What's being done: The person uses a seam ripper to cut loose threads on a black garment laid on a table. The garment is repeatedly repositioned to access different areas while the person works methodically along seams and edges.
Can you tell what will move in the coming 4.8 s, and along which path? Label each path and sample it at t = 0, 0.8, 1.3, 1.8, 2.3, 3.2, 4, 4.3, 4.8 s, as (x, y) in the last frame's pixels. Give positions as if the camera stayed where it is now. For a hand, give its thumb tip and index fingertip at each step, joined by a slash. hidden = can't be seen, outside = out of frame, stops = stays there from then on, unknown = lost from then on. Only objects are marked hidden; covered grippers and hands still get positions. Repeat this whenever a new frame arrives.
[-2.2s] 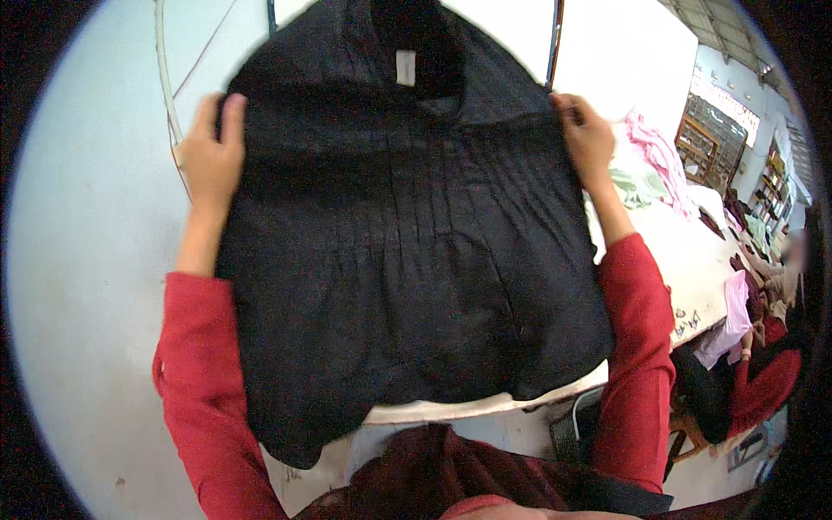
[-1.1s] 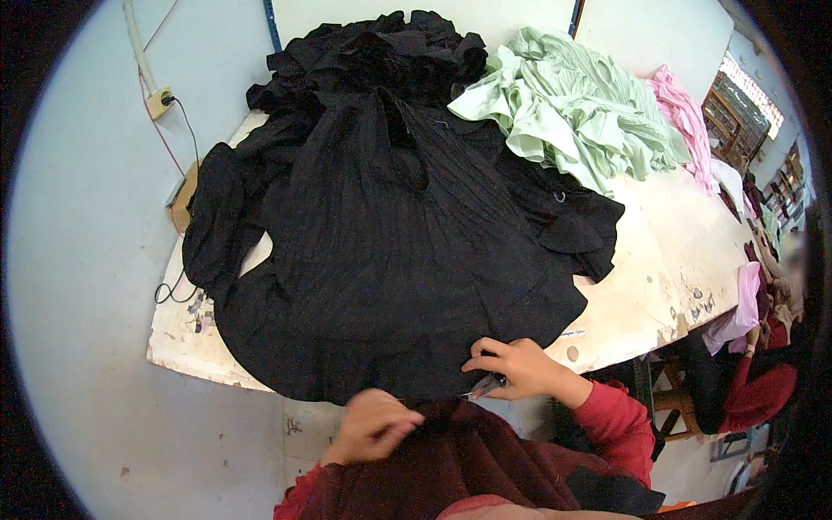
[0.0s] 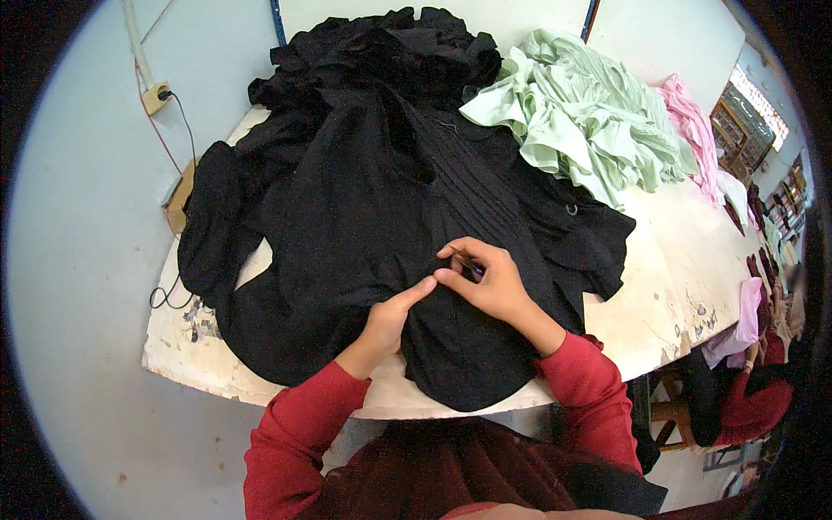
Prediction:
blue thread snips: (468, 266) (470, 276) (476, 281) (483, 272) (478, 286) (464, 278) (473, 266) (472, 270) (463, 280)
left hand: (425, 280)/(437, 274) (426, 283)/(444, 285) (438, 300)/(437, 292) (437, 304)/(450, 293) (436, 304)/(451, 292) (441, 312)/(437, 285) (419, 297)/(429, 282) (422, 304)/(437, 287) (425, 306)/(426, 284)
right hand: (438, 277)/(442, 256) (452, 283)/(457, 265) (435, 287)/(443, 289) (450, 285)/(452, 263) (458, 292)/(466, 272) (450, 287)/(455, 264) (451, 279)/(456, 248) (448, 283)/(453, 249) (450, 287)/(455, 271)

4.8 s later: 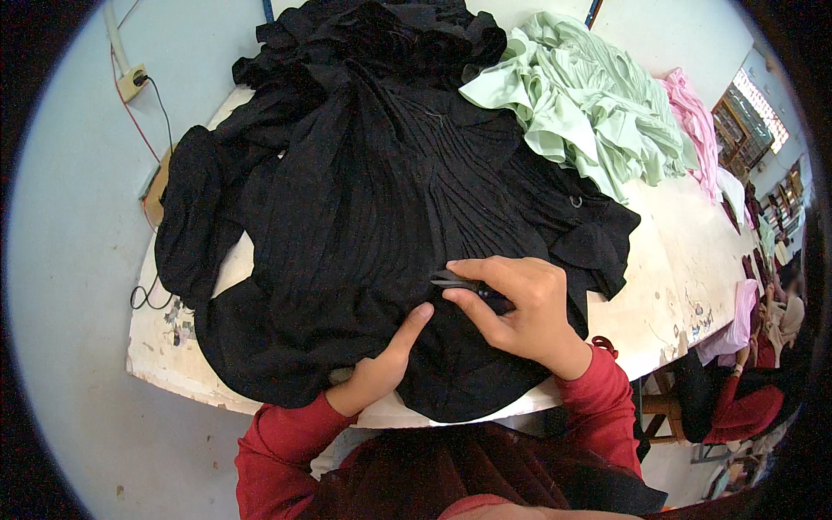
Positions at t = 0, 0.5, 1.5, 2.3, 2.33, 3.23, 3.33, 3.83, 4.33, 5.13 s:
blue thread snips: (468, 286) (447, 340) (466, 285) (467, 286) (467, 286) (466, 306) (464, 305) (473, 304) (461, 327) (472, 307)
left hand: (423, 309)/(424, 284) (439, 346)/(445, 315) (414, 298)/(425, 287) (416, 301)/(429, 290) (417, 302)/(428, 290) (428, 315)/(414, 289) (428, 316)/(415, 290) (430, 319)/(412, 291) (441, 361)/(441, 325) (409, 307)/(423, 293)
right hand: (454, 293)/(459, 276) (436, 335)/(413, 306) (455, 296)/(454, 276) (454, 298)/(455, 280) (454, 297)/(455, 280) (445, 316)/(450, 292) (445, 314)/(451, 292) (454, 307)/(461, 287) (437, 329)/(421, 312) (448, 315)/(455, 293)

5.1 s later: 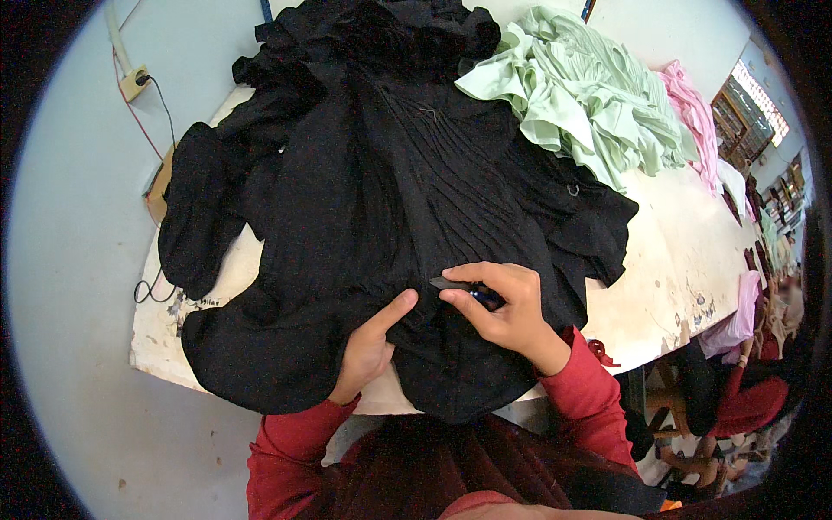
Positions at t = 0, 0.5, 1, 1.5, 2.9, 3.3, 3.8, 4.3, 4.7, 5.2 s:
blue thread snips: (468, 290) (464, 290) (461, 294) (472, 284) (456, 292) (458, 289) (466, 283) (442, 358) (483, 299) (449, 333)
left hand: (407, 292)/(421, 278) (411, 297)/(425, 279) (414, 310)/(383, 279) (399, 319)/(398, 292) (426, 324)/(403, 278) (418, 313)/(390, 274) (415, 314)/(391, 277) (394, 323)/(405, 295) (403, 293)/(400, 266) (405, 301)/(404, 276)
right hand: (445, 298)/(451, 276) (445, 297)/(448, 279) (430, 304)/(434, 287) (442, 296)/(448, 263) (418, 302)/(430, 282) (435, 301)/(444, 276) (434, 306)/(442, 269) (429, 353)/(412, 329) (444, 294)/(437, 276) (434, 318)/(415, 292)

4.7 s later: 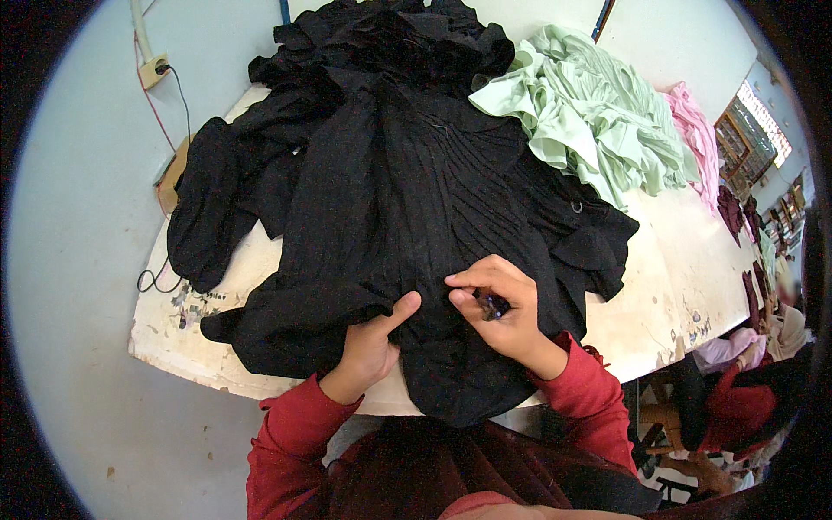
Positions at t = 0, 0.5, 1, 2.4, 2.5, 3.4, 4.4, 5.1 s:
black pleated blouse: (400, 247) (403, 248) (400, 251) (404, 272) (403, 273) stops
blue thread snips: (490, 304) (456, 337) (467, 293) (474, 348) (468, 346) (466, 342) (474, 348) (469, 350)
left hand: (413, 297)/(410, 271) (414, 304)/(414, 280) (419, 302)/(414, 276) (412, 353)/(400, 323) (411, 352)/(402, 323) (415, 358)/(406, 333) (414, 359)/(406, 330) (430, 365)/(426, 339)
right hand: (453, 298)/(448, 281) (442, 322)/(426, 295) (450, 303)/(457, 280) (449, 358)/(455, 324) (445, 353)/(452, 325) (435, 360)/(449, 316) (434, 357)/(448, 311) (438, 359)/(442, 333)

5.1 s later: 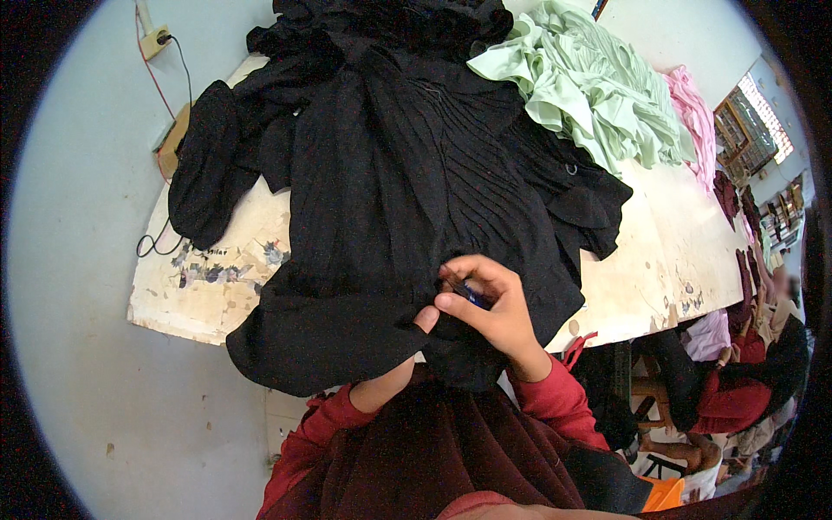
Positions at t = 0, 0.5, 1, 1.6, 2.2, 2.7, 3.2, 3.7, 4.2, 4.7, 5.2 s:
black pleated blouse: (400, 224) (400, 226) (402, 227) (401, 228) (408, 228) (407, 231) (409, 233) (409, 231) (408, 232) (407, 230) (408, 204)
blue thread snips: (468, 292) (464, 293) (470, 295) (481, 289) (434, 390) (473, 305) (483, 300) (481, 298) (465, 304) (515, 253) (484, 90)
left hand: (430, 309)/(425, 285) (433, 306)/(426, 281) (439, 312)/(423, 283) (453, 322)/(444, 292) (403, 320)/(401, 295) (432, 323)/(424, 296) (428, 319)/(419, 298) (426, 320)/(418, 296) (414, 311)/(427, 293) (409, 306)/(427, 288) (309, 214)/(335, 192)
right hand: (437, 301)/(441, 276) (450, 297)/(458, 278) (452, 302)/(461, 281) (449, 310)/(458, 273) (438, 392)/(415, 378) (432, 299)/(435, 294) (456, 311)/(465, 276) (458, 306)/(464, 287) (444, 315)/(450, 290) (471, 250)/(485, 215) (448, 79)/(451, 80)

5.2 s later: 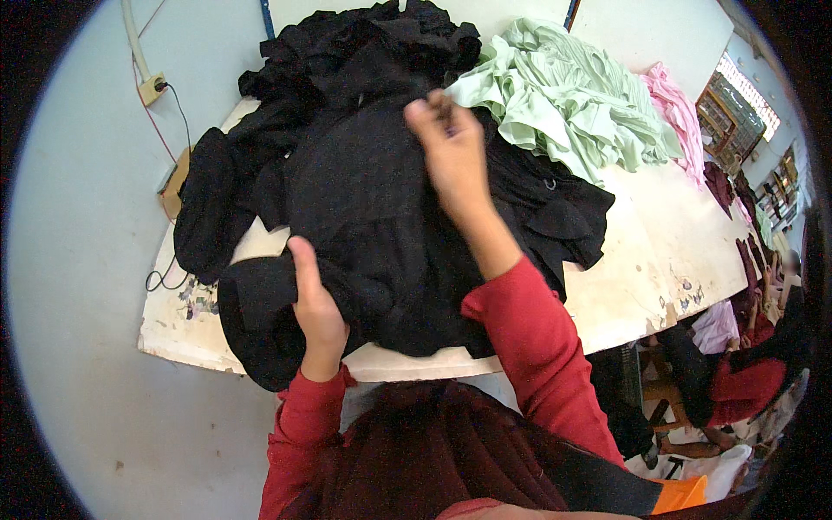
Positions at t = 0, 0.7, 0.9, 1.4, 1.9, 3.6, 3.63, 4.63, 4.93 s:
black pleated blouse: (383, 234) (403, 237) (403, 245) (402, 247) (398, 247) stops
blue thread snips: (445, 120) (478, 322) (497, 328) (486, 323) (479, 308) (468, 319) (466, 320) (479, 309) (470, 312)
left hand: (295, 248)/(321, 228) (406, 307)/(427, 297) (403, 314)/(427, 305) (423, 324)/(425, 310) (415, 313)/(425, 297) (420, 328)/(430, 311) (420, 328)/(431, 311) (428, 329)/(422, 312) (439, 338)/(432, 317)
right hand: (409, 115)/(415, 115) (450, 319)/(454, 298) (455, 328)/(457, 305) (449, 314)/(454, 300) (451, 313)/(460, 293) (447, 324)/(454, 300) (445, 324)/(452, 302) (454, 313)/(462, 296) (428, 316)/(434, 316)

